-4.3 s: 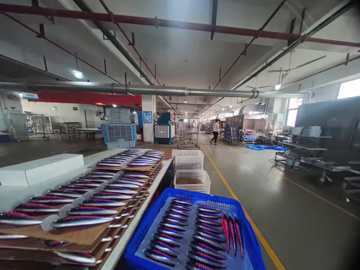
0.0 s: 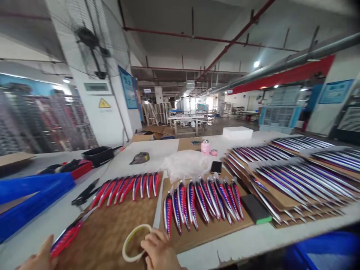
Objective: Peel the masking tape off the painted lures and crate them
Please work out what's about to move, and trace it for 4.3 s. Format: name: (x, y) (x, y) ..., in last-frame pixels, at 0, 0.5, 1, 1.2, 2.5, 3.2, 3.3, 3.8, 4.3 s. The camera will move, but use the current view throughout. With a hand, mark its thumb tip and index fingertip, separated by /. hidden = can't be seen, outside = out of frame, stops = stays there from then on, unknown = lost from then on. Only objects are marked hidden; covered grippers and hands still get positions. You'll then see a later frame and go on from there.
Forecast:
right hand: (143, 262)/(139, 251) (189, 267)/(185, 242) outside outside outside outside outside outside outside

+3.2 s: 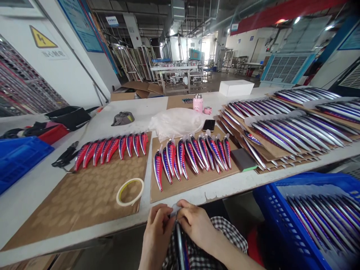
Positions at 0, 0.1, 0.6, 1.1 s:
left hand: (171, 218)/(172, 214) (172, 219)/(175, 219) (174, 221)/(176, 223) (173, 223)/(176, 225)
right hand: (180, 217)/(177, 224) (180, 217)/(177, 224) (183, 219)/(173, 211) (182, 217)/(178, 224)

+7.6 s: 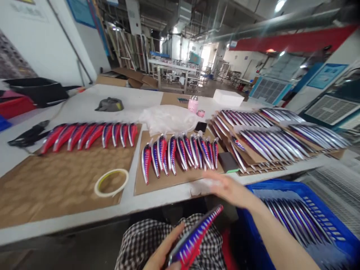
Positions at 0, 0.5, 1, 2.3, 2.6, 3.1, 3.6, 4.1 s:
red and purple striped fishing lure: hidden hidden hidden (166, 250) (165, 250) (158, 251) (159, 253) (164, 249)
dark gray and green sanding sponge: (228, 162) (225, 162) (226, 164) (226, 170) (225, 172) (212, 185) (201, 202) (193, 221)
right hand: (208, 195)/(203, 185) (224, 169)/(224, 161) (223, 171)/(227, 164) (224, 177)/(227, 167) (224, 181)/(228, 170) (212, 195)/(214, 181) (205, 216)/(203, 199) (202, 242)/(195, 228)

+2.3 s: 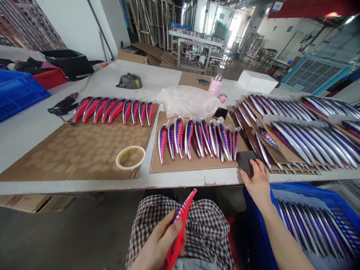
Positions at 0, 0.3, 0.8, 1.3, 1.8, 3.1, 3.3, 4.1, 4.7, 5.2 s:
red and purple striped fishing lure: (179, 229) (177, 227) (171, 227) (172, 229) (177, 227) stops
dark gray and green sanding sponge: (247, 164) (248, 166) (232, 177) (219, 192) (209, 210) (200, 206) (198, 208) (197, 210) (201, 205) (198, 208)
left hand: (185, 217)/(185, 225) (180, 219)/(177, 212) (176, 211)/(180, 231) (174, 210)/(182, 226) (181, 217)/(181, 210) (178, 219)/(181, 208) stops
right hand: (243, 170)/(248, 160) (244, 174)/(250, 163) (229, 187)/(233, 173) (219, 206)/(220, 189) (214, 229)/(209, 215) (206, 227)/(196, 213) stops

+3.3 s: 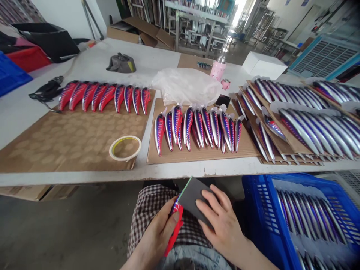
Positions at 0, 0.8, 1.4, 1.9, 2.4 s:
dark gray and green sanding sponge: (197, 201) (196, 203) (200, 197) (197, 200) (231, 174)
right hand: (205, 218)/(195, 206) (206, 218)/(195, 206) (206, 217)/(195, 205) (205, 218)/(194, 206) (227, 187)/(227, 174)

